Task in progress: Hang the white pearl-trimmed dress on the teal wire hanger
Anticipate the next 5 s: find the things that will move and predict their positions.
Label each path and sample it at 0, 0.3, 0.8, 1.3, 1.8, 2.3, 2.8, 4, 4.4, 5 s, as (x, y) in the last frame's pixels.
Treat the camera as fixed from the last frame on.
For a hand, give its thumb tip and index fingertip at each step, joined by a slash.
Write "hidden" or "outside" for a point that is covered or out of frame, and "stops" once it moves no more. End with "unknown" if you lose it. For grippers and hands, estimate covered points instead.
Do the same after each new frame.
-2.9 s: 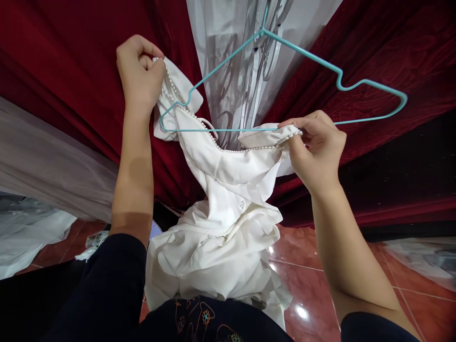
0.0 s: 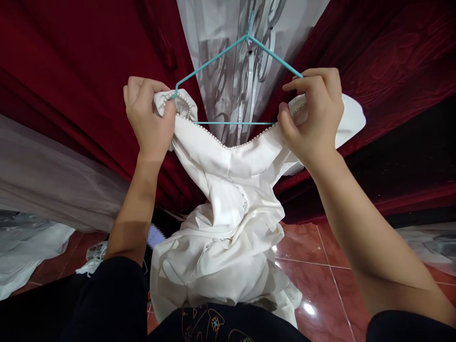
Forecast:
white pearl-trimmed dress: (228, 211) (227, 211) (230, 211) (230, 215) (236, 210) (229, 223) (227, 222) (231, 217) (232, 211) (229, 212)
left hand: (168, 99)/(168, 98) (152, 98)/(160, 89) (143, 102)/(139, 106) (172, 123)/(179, 108) (196, 134)/(206, 131) (205, 137)/(221, 126) (169, 150)/(174, 143) (228, 132)/(246, 131) (225, 134)/(244, 131) (223, 136)/(241, 134)
right hand: (285, 111)/(283, 92) (296, 111)/(290, 84) (304, 106)/(294, 77) (296, 115)/(283, 81) (361, 89)/(355, 77) (301, 148)/(300, 131) (276, 132)/(266, 131) (306, 137)/(309, 119) (384, 71)/(418, 69) (258, 134)/(248, 127)

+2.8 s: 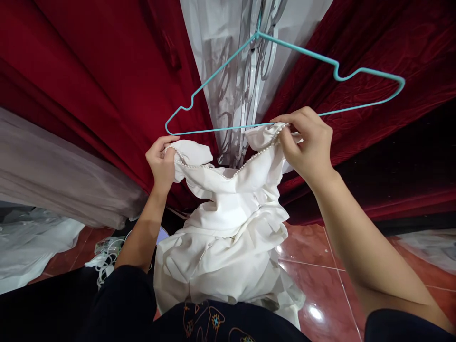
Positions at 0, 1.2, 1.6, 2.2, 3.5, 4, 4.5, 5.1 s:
white pearl-trimmed dress: (229, 220) (233, 215) (235, 209) (232, 210) (233, 208) (235, 208) (236, 215) (237, 212)
left hand: (173, 148)/(178, 142) (232, 131)/(249, 129) (229, 132)/(247, 129) (226, 134)/(244, 133) (158, 118)/(157, 126) (179, 128)/(176, 136) (188, 149)/(202, 152) (198, 135)/(214, 129)
right hand: (280, 130)/(270, 129) (312, 135)/(314, 116) (396, 65)/(434, 61) (261, 132)/(252, 125) (252, 132)/(250, 130) (253, 127)/(252, 128) (247, 126)/(248, 128) (331, 93)/(317, 77)

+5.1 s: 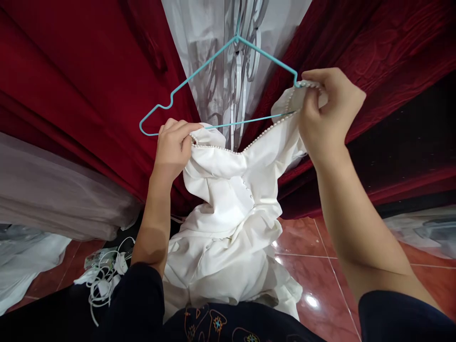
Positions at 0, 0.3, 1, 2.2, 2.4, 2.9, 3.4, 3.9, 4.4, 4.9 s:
white pearl-trimmed dress: (232, 213) (229, 215) (228, 222) (228, 217) (227, 216) (229, 209) (224, 210) (226, 209) stops
left hand: (187, 138)/(203, 131) (188, 137)/(206, 131) (187, 151)/(186, 139) (228, 133)/(244, 129) (220, 138)/(243, 134) (215, 137)/(237, 136) (211, 141)/(233, 137) (216, 139)/(237, 136) (187, 123)/(166, 90) (132, 124)/(141, 119)
right hand: (312, 94)/(298, 78) (330, 117)/(318, 114) (274, 128)/(263, 127) (272, 129)/(261, 126) (280, 137)/(266, 125) (375, 71)/(381, 65) (266, 119)/(258, 119) (247, 137)/(241, 134) (239, 132)/(240, 136) (242, 130)/(244, 134)

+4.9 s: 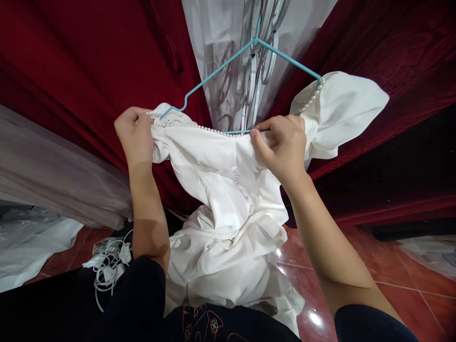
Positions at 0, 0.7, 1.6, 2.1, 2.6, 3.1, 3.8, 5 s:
white pearl-trimmed dress: (232, 207) (231, 213) (232, 214) (230, 223) (229, 217) (230, 218) (233, 211) (232, 212)
left hand: (147, 121)/(155, 116) (197, 135)/(209, 123) (201, 140)/(216, 137) (209, 145)/(220, 142) unknown
right hand: (252, 132)/(255, 136) (247, 136)/(245, 136) (358, 111)/(355, 113) (283, 136)/(270, 131) (285, 139)/(273, 135) (281, 137)/(270, 135) (408, 99)/(433, 82) (247, 142)/(237, 134)

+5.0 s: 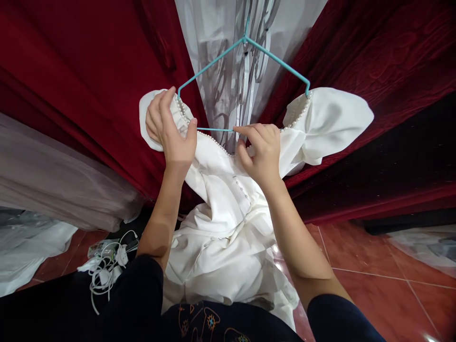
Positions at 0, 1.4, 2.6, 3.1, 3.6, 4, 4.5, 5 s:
white pearl-trimmed dress: (228, 211) (231, 215) (227, 222) (230, 220) (224, 218) (228, 219) (226, 217) (230, 211)
left hand: (190, 124)/(179, 91) (181, 152)/(191, 156) (203, 138)/(213, 136) (176, 146)/(183, 134) (126, 81)/(126, 89) (208, 98)/(217, 93) (221, 135)/(237, 137) (223, 136)/(240, 138)
right hand: (242, 141)/(232, 133) (241, 129)/(240, 132) (299, 148)/(285, 138) (266, 139)/(256, 134) (261, 140)/(251, 136) (263, 138)/(255, 135) (310, 137)/(317, 127) (352, 57)/(371, 42)

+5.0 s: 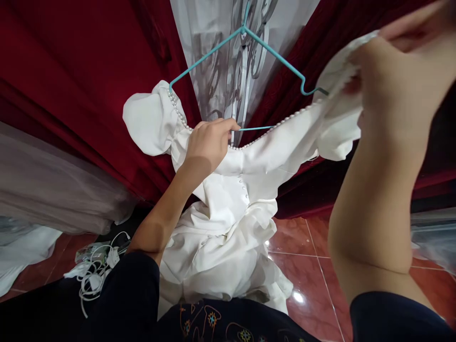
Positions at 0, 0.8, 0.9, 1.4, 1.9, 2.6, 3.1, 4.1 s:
white pearl-trimmed dress: (227, 209) (226, 208) (226, 208) (227, 208) (227, 212) (228, 212) (223, 221) (222, 215)
left hand: (220, 134)/(237, 136) (189, 118)/(172, 82) (184, 117)/(163, 80) (141, 127)/(147, 122) (171, 159)/(176, 163) (194, 138)/(213, 132) (199, 136)/(218, 132) (181, 109)/(178, 105)
right hand: (345, 57)/(364, 43) (248, 140)/(237, 133) (247, 139)/(237, 132) (252, 132)/(244, 130) (250, 132)/(242, 130) (307, 102)/(322, 73) (296, 151)/(289, 150) (275, 133)/(262, 126)

